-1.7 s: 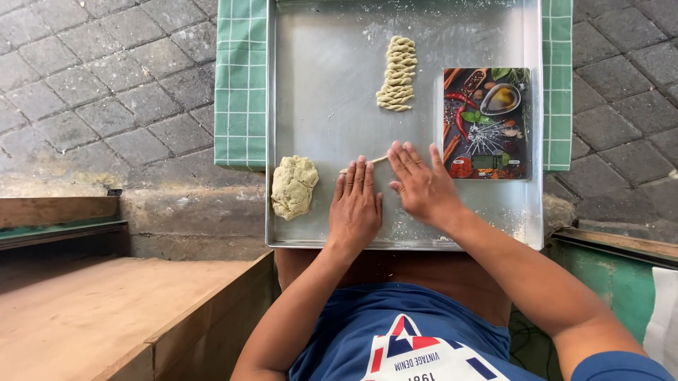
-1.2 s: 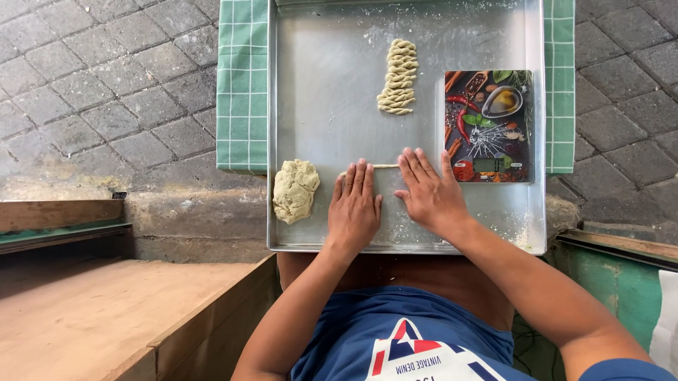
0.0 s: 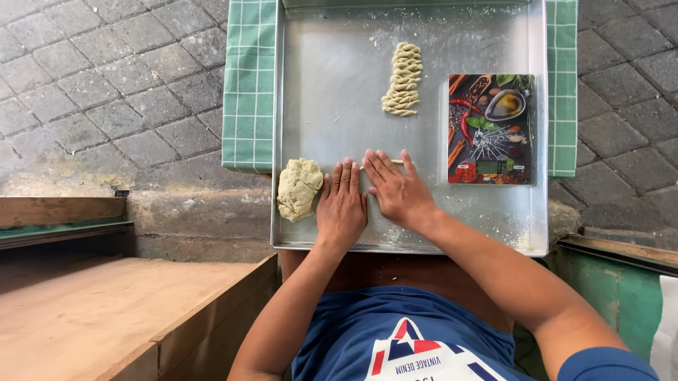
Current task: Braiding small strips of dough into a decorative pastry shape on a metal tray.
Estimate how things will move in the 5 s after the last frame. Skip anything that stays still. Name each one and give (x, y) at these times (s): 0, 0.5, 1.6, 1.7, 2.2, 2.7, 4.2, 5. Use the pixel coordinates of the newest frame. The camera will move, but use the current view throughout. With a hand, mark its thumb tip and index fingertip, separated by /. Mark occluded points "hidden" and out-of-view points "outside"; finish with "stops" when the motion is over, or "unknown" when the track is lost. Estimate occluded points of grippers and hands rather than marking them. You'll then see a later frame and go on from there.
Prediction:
thin dough strip: (362, 167) (365, 167) (389, 161) (384, 161) (383, 167) (373, 167) (378, 167) (378, 177)
left hand: (365, 195)/(355, 166) (366, 193)/(355, 165) (384, 187)/(373, 157) (384, 188)/(374, 157) (379, 193)/(368, 162) (373, 199)/(364, 167) (347, 184)/(348, 181) (373, 196)/(366, 175)
right hand: (365, 188)/(363, 161) (371, 190)/(371, 162) (391, 178)/(402, 148) (384, 195)/(391, 162) (389, 190)/(396, 159) (376, 196)/(377, 168) (400, 182)/(406, 181) (378, 200)/(380, 184)

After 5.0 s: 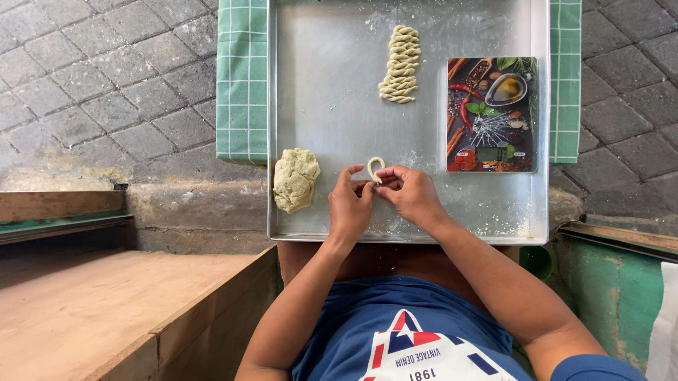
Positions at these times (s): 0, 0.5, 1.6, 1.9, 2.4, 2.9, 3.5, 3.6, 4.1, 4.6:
thin dough strip: (375, 166) (378, 171) (393, 181) (396, 185) (397, 182) (394, 181) (394, 182) (391, 182) (391, 183) (397, 183)
left hand: (370, 186)/(363, 165) (366, 172)/(369, 155) (382, 183)/(381, 180) (384, 187)/(384, 182) (388, 190)/(384, 180) (386, 190)/(382, 180) (384, 189)/(383, 180) (383, 188)/(382, 180) (379, 186)/(377, 186) (385, 184)/(381, 182)
right hand: (375, 190)/(377, 174) (383, 184)/(383, 179) (406, 178)/(404, 176) (406, 177)/(407, 178) (408, 174)/(408, 173) (405, 180)/(406, 179) (405, 176)/(404, 179) (404, 179)/(403, 179) (401, 176)/(402, 177) (408, 181)/(409, 179)

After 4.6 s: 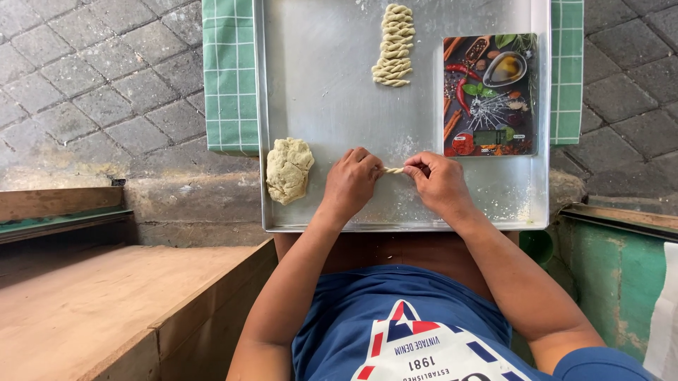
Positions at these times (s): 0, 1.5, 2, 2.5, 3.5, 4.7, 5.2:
thin dough strip: (393, 170) (395, 170) (392, 116) (391, 87) stops
left hand: (381, 171)/(377, 170) (379, 178)/(379, 179) (374, 121)/(372, 121) (372, 89)/(374, 89) (377, 84)/(374, 86) (373, 84)/(375, 85) (377, 88)/(375, 86)
right hand: (404, 167)/(405, 166) (409, 168)/(412, 172) (406, 116)/(416, 121) (404, 85)/(413, 85) (418, 94)/(410, 91) (426, 91)/(411, 85) (422, 88)/(408, 89)

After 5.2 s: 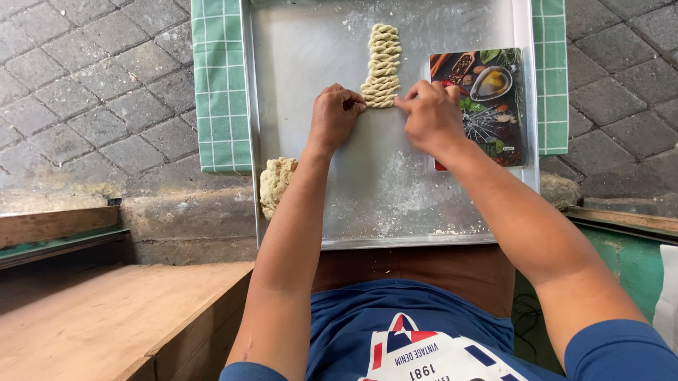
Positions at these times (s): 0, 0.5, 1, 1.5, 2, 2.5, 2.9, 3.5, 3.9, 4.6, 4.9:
large dough lump: (276, 185) (276, 185) (276, 185) (276, 185) (276, 185) (290, 180) (291, 182) (293, 187) (289, 194) (365, 211) (365, 216)
left hand: (365, 106)/(362, 103) (354, 115)/(356, 100) (372, 219)/(381, 208) (377, 220)/(380, 213) (373, 215)/(377, 207) (312, 190)/(289, 159) (310, 182)/(292, 166) (297, 166)/(294, 183) (251, 164)/(279, 179) (391, 226)/(364, 202) (360, 206)/(363, 201)
right hand: (409, 104)/(395, 105) (397, 204)/(392, 195) (378, 248)/(383, 241) (387, 245)/(392, 240) (390, 246)/(393, 242) (392, 245)/(400, 250) (391, 243)/(402, 250) (392, 243)/(400, 249) (381, 254)/(392, 247) (370, 233)/(371, 201) (367, 244)/(366, 217)

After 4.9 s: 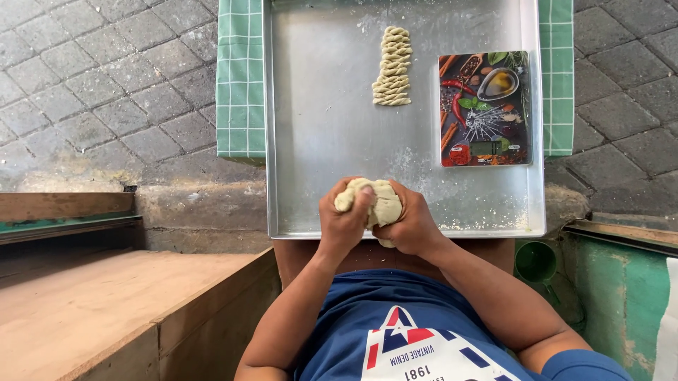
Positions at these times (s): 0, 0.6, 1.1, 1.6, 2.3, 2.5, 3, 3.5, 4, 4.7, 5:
large dough lump: (372, 204) (379, 204) (386, 208) (365, 200) (356, 213) (355, 214) (354, 212) (351, 213) (350, 210) (294, 166) (292, 164)
small dough piece: hidden hidden hidden hidden hidden hidden hidden hidden hidden (448, 160) (492, 123)
left hand: (368, 190)/(371, 186) (373, 220)/(365, 175) (408, 256)/(375, 174) (373, 209)/(360, 185) (362, 219)/(355, 203) (361, 218)/(356, 206) (358, 219)/(351, 207) (355, 222)/(351, 206) (350, 219)/(345, 202) (306, 177)/(281, 155) (310, 168)/(265, 132)
right hand: (373, 228)/(373, 201) (371, 219)/(385, 206) (387, 212)/(391, 195) (379, 205)/(393, 176) (364, 219)/(359, 202) (361, 215)/(360, 203) (366, 196)/(364, 194) (360, 215)/(356, 192) (368, 192)/(366, 190) (458, 157)/(451, 154) (487, 123)/(492, 117)

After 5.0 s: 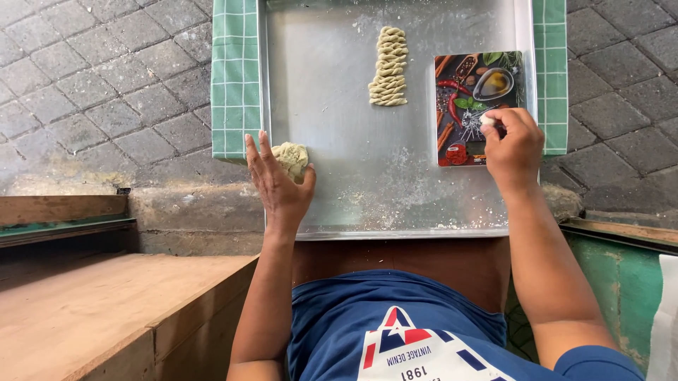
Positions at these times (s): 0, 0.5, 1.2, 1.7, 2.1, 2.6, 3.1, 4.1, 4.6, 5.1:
small dough piece: (487, 122) (486, 122) (486, 122) (486, 122) (483, 125) (391, 198) (380, 195) hidden hidden hidden
left hand: (307, 168)/(260, 132) (301, 163)/(254, 136) (295, 163)/(246, 140) (297, 167)/(248, 141) (360, 195)/(356, 172) (394, 204)/(392, 195) (390, 202)/(381, 191) (396, 207)/(395, 191) (389, 198)/(391, 198) (397, 206)/(396, 193)
right hand: (483, 122)/(488, 116) (396, 211)/(398, 204) (391, 219)/(392, 216) (458, 153)/(460, 146) (483, 130)/(481, 116) (391, 197)/(390, 192) (387, 195)/(385, 200) (382, 195)/(386, 215) (381, 202)/(377, 199) (387, 194)/(379, 211)

